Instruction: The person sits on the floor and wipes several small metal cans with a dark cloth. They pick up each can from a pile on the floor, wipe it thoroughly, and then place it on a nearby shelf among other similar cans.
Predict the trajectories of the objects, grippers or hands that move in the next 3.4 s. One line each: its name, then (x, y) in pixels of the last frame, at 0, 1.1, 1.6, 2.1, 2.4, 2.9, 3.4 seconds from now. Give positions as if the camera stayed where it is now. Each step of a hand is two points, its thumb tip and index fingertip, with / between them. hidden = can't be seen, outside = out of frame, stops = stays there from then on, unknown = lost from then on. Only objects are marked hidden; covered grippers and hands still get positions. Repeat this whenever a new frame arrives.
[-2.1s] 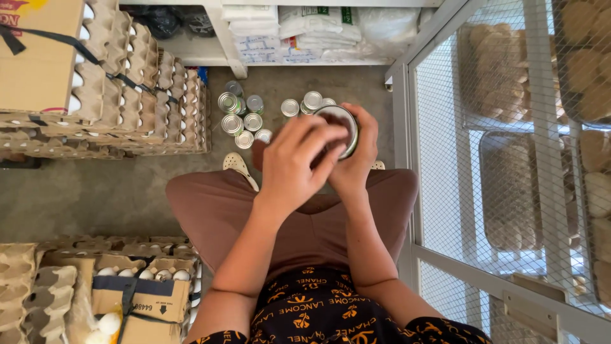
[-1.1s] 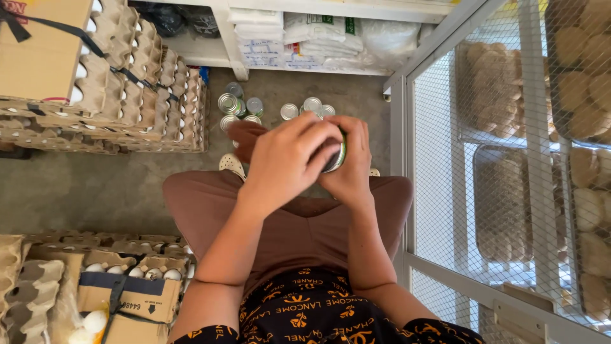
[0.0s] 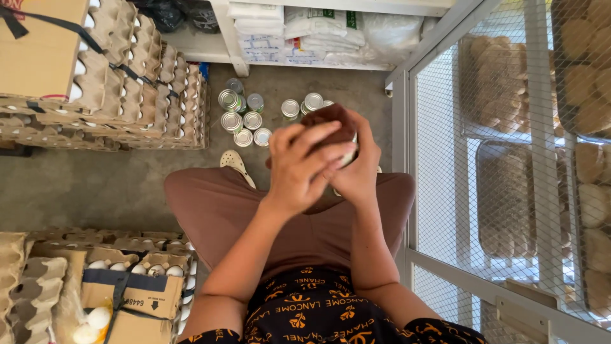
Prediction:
dark brown cloth: (327, 126) outside hidden outside outside outside outside
green buko pandan can: (344, 148) outside hidden hidden hidden outside hidden
left hand: (342, 167)/(353, 147) outside unknown
right hand: (308, 155)/(340, 111) outside unknown

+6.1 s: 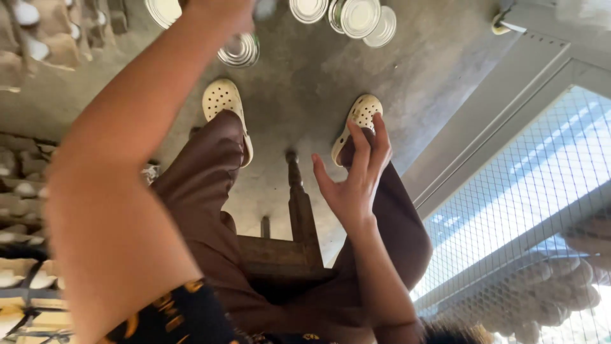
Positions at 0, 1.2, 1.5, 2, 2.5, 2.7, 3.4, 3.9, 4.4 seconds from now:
left hand: (244, 41)/(254, 16) outside outside outside outside outside outside outside outside
right hand: (316, 154)/(351, 122) outside outside outside outside outside outside outside outside

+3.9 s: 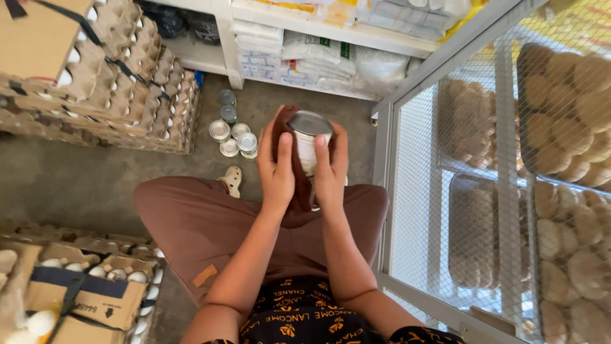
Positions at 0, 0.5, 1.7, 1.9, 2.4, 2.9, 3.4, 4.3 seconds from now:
dark brown cloth: (296, 172) (293, 131) (285, 128) (260, 151) (299, 146) (327, 169) (320, 194) (326, 184)
green buko pandan can: (310, 139) (326, 148) (313, 142) (320, 145) (326, 154) (340, 156) (342, 140) (343, 135)
left hand: (291, 132)/(289, 112) (313, 160)/(307, 124) (296, 146)/(286, 113) (305, 148)/(291, 113) (302, 152)/(306, 122) (323, 146)/(332, 121) (313, 158)/(311, 156) (334, 171)/(326, 166)
right hand: (310, 137)/(325, 123) (347, 138)/(317, 128) (329, 128)/(312, 113) (336, 133)/(316, 117) (360, 139)/(329, 122) (374, 145)/(355, 125) (350, 143)/(363, 116) (357, 133)/(359, 120)

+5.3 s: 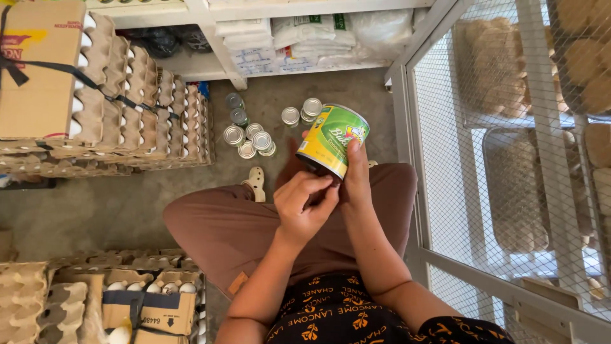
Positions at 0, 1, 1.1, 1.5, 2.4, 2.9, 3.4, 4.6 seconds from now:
dark brown cloth: (304, 174) (290, 172) (302, 172) (288, 159) (275, 211) (297, 209) (302, 210) (269, 223)
green buko pandan can: (333, 141) (324, 152) (324, 153) (319, 160) (318, 162) (321, 163) (322, 167) (312, 164)
left hand: (335, 180)/(330, 178) (293, 150)/(294, 137) (317, 164)/(321, 152) (305, 147)/(304, 142) (299, 185)/(297, 177) (313, 189)/(311, 182) (319, 188)/(316, 183) (298, 192)/(296, 186)
right hand: (348, 143)/(345, 119) (298, 171)/(355, 131) (298, 166)/(349, 136) (298, 171)/(337, 141) (304, 173)/(338, 141) (305, 177)/(340, 143) (303, 179)/(337, 149) (295, 182)/(324, 140)

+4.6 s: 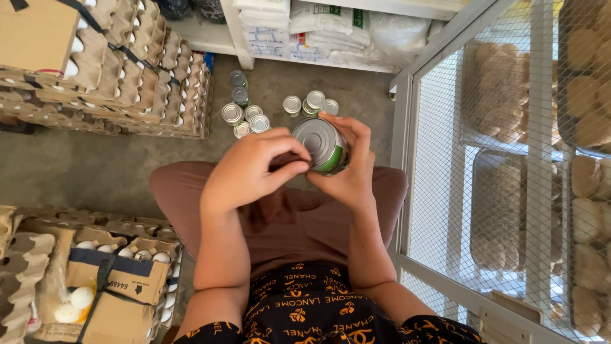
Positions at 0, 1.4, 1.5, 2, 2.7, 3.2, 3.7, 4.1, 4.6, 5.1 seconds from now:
dark brown cloth: (272, 196) (308, 173) (306, 169) (213, 153) outside outside outside outside outside outside
green buko pandan can: (321, 146) (337, 152) (338, 148) (358, 119) outside hidden outside outside outside outside
left hand: (305, 170)/(303, 163) (319, 127)/(324, 123) (320, 125)/(323, 123) (320, 159)/(329, 93) outside unknown
right hand: (300, 162)/(337, 124) (318, 162)/(346, 113) (318, 161)/(347, 112) (346, 128)/(377, 79) outside unknown

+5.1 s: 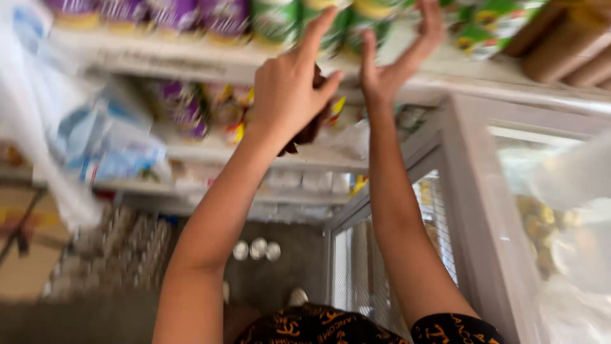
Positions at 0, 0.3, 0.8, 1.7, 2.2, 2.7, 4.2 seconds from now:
dark brown cloth: (310, 119) (160, 230) (169, 274) (160, 271) (114, 237) (147, 261) (172, 305)
green and yellow labelled can: (181, 224) (181, 224) (181, 224) (179, 221) (137, 230) (163, 239) (184, 308)
left hand: (330, 76)/(326, 14) (163, 194)/(138, 180) (155, 264)/(154, 266) (151, 275)/(152, 273) (105, 231)/(103, 227) (150, 266)/(142, 247) (156, 291)/(151, 264)
right hand: (362, 39)/(416, 13) (196, 159)/(206, 134) (179, 243)/(167, 229) (190, 226)/(180, 212) (142, 246)/(143, 212) (171, 245)/(167, 217) (186, 308)/(197, 279)

